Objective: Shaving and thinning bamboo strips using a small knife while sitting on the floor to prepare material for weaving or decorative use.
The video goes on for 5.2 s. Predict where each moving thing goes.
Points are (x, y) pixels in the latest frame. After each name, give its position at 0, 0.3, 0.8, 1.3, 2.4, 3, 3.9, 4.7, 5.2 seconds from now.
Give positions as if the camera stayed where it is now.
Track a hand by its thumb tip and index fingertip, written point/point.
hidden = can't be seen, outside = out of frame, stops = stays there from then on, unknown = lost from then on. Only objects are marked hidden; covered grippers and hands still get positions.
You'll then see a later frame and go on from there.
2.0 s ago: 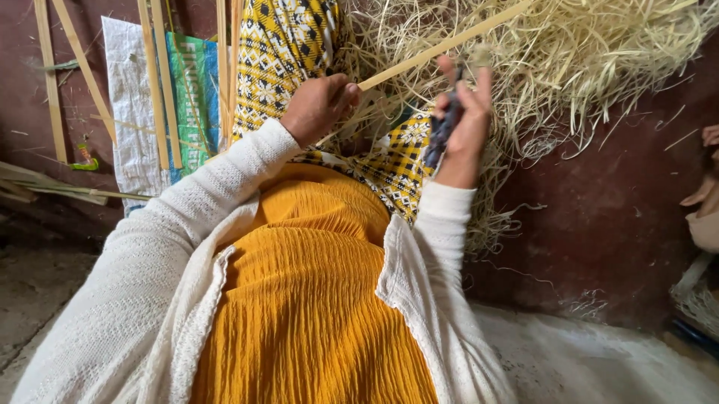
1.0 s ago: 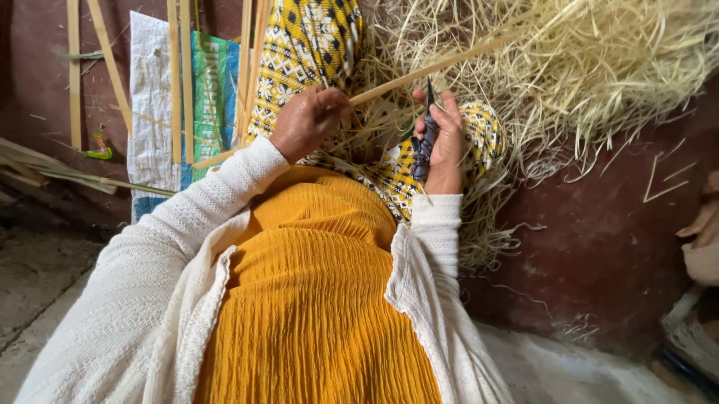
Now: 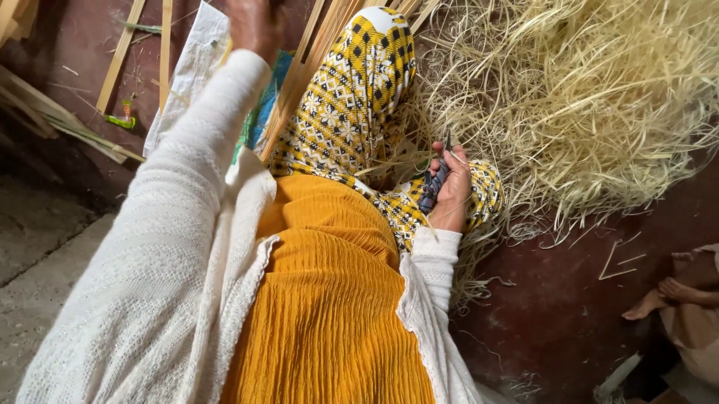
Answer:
small knife with dark wrapped handle: (438, 175) (436, 175) (440, 169) (461, 182) (439, 184) (442, 181) (458, 182) (510, 209) (433, 177)
thin bamboo strip: (265, 61) (228, 38) stops
thin bamboo strip: hidden hidden (308, 55) (417, 135) (453, 149) (454, 149) (424, 156) (405, 143) (441, 146)
right hand: (446, 151)/(450, 141) (444, 150)/(447, 139) (452, 147)/(455, 133) (475, 161)/(482, 146) (446, 162)/(463, 139) (450, 163)/(460, 145) (472, 168)/(480, 149) (554, 194)/(550, 187) (438, 164)/(457, 141)

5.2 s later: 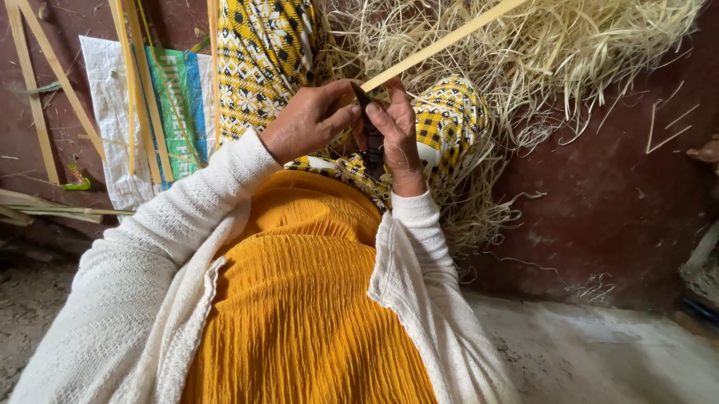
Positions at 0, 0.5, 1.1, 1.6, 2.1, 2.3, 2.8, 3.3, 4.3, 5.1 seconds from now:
small knife with dark wrapped handle: (370, 127) (369, 127) (390, 119) (409, 116) (424, 119) (379, 123) (359, 127) (361, 126) (367, 126) (472, 89)
thin bamboo strip: (362, 89) (361, 89) (344, 103) (313, 124) (318, 98) (335, 83) (342, 88) (345, 86) (337, 95) (308, 118)
left hand: (354, 110)/(359, 101) (360, 105)/(362, 101) (344, 116)/(344, 103) (316, 137)/(315, 123) (320, 104)/(329, 109) (342, 100)/(344, 103) (351, 102)/(352, 109) (354, 102)/(346, 108) (352, 103)/(339, 114) (317, 120)/(297, 139)
right hand: (367, 111)/(379, 74) (366, 105)/(368, 81) (394, 95)/(395, 71) (417, 89)/(419, 71) (434, 82)/(437, 53) (378, 97)/(382, 59) (352, 105)/(356, 60) (355, 102)/(357, 74) (360, 98)/(361, 87) (482, 53)/(490, 30)

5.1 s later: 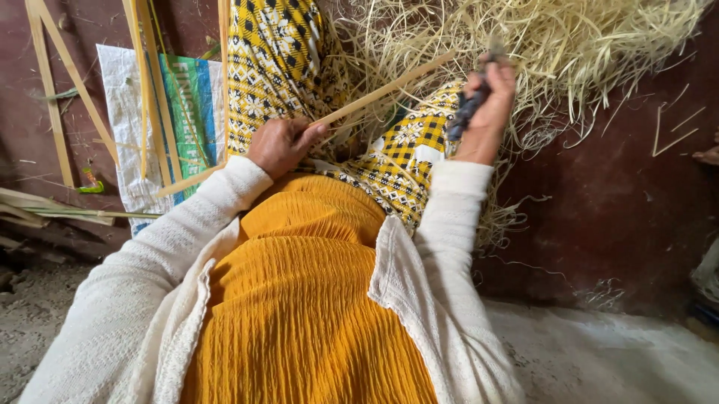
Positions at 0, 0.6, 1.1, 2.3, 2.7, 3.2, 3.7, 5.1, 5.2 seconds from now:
small knife with dark wrapped handle: (475, 97) (370, 128) (370, 129) (374, 129) (409, 114) (512, 106) (385, 132) (419, 105) (426, 100)
thin bamboo strip: (315, 126) (354, 85) (349, 86) (353, 87) (342, 106) (328, 101) (345, 92) stops
left hand: (324, 127)/(304, 146) (357, 106)/(357, 100) (363, 102)/(351, 108) (363, 100)/(343, 118) (350, 109)/(327, 132) (342, 108)/(334, 120) (347, 99)/(345, 106) (348, 98)/(345, 102) (343, 105)/(341, 104)
right hand: (484, 61)/(492, 39) (366, 104)/(379, 67) (365, 105)/(367, 83) (369, 102)/(370, 90) (405, 89)/(409, 85) (530, 79)/(534, 67) (385, 107)/(386, 67) (419, 73)/(418, 56) (422, 72)/(423, 55)

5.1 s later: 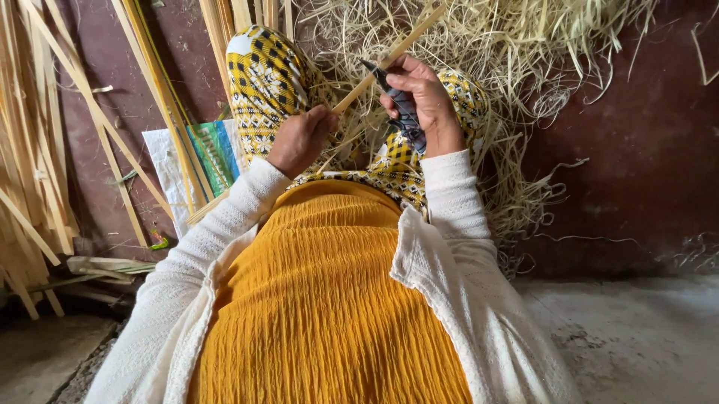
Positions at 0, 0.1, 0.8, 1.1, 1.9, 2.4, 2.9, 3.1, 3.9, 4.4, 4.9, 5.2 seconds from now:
small knife with dark wrapped handle: (399, 104) (405, 99) (438, 73) (399, 105) (373, 122) (391, 111) (410, 100) (411, 101) (395, 121) (393, 119) (412, 106) (421, 98)
thin bamboo strip: (334, 113) (331, 117) (312, 135) (321, 110) (332, 106) (337, 119) (334, 131) (333, 133) (325, 121) (336, 124) (336, 132) (333, 137)
left hand: (334, 119)/(334, 123) (331, 125)/(331, 126) (315, 144)/(316, 139) (325, 118)/(328, 120) (332, 110)/(337, 118) (337, 128)/(341, 134) (338, 139)/(339, 143) (337, 141)/(340, 144) (328, 128)/(330, 132) (339, 127)/(343, 133) (340, 141)/(343, 145) (337, 145)/(339, 149)
right hand: (389, 77)/(383, 62) (393, 75)/(389, 60) (433, 35)/(425, 19) (390, 75)/(384, 41) (354, 96)/(355, 84) (384, 88)/(378, 67) (403, 78)/(400, 64) (405, 76)/(401, 62) (383, 93)/(378, 69) (378, 101)/(375, 88) (402, 82)/(399, 65) (414, 74)/(413, 59)

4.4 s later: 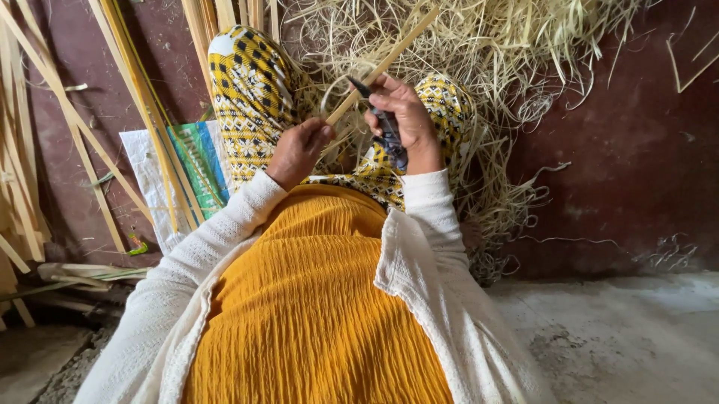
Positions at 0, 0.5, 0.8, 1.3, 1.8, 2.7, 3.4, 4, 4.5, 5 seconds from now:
small knife with dark wrapped handle: (384, 119) (403, 106) (412, 98) (451, 87) (380, 135) (368, 140) (368, 141) (415, 109) (416, 124) (367, 143)
thin bamboo strip: (327, 123) (327, 132) (324, 137) (308, 122) (337, 101) (338, 105) (333, 107) (325, 134) (318, 127) (335, 119)
left hand: (330, 127)/(333, 133) (331, 141)/(333, 145) (328, 145)/(330, 149) (311, 133)/(314, 131) (346, 120)/(349, 119) (351, 117)/(347, 126) (348, 112)/(333, 138) (337, 140)/(323, 165) (324, 134)/(318, 149) (337, 128)/(332, 138)
right hand: (369, 100)/(366, 88) (393, 82)/(390, 65) (405, 74)/(404, 59) (452, 53)/(455, 21) (368, 112)/(370, 79) (353, 116)/(349, 91) (355, 116)/(355, 104) (412, 76)/(414, 62) (410, 89)/(414, 49) (352, 122)/(349, 110)

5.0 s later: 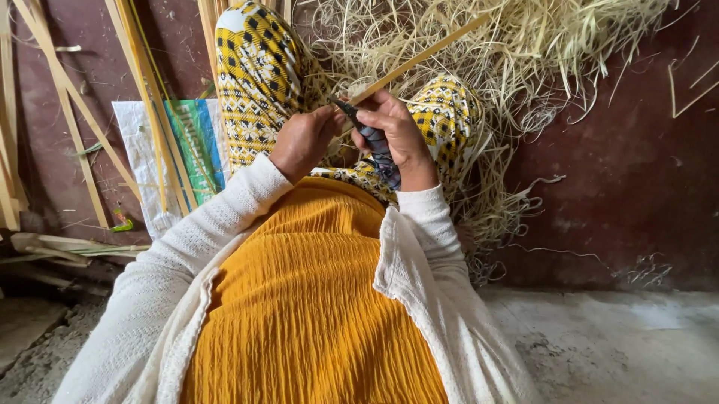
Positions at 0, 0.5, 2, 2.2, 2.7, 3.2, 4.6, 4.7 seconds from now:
small knife with dark wrapped handle: (373, 138) (387, 130) (461, 101) (395, 126) (372, 135) (371, 132) (438, 111) (395, 125)
thin bamboo strip: (343, 109) (336, 117) (307, 118) (336, 101) (341, 95) (347, 91) (305, 126) (318, 118)
left hand: (344, 119)/(337, 128) (341, 122)/(335, 139) (311, 129)/(313, 135) (345, 115)/(341, 118) (357, 108)/(356, 108) (361, 101)/(348, 122) (315, 136)/(310, 148) (325, 128)/(320, 140)
right hand: (360, 114)/(358, 101) (378, 103)/(378, 91) (469, 59)/(485, 18) (386, 99)/(389, 57) (362, 107)/(361, 92) (364, 102)/(368, 94) (442, 75)/(447, 41) (389, 97)/(392, 63)

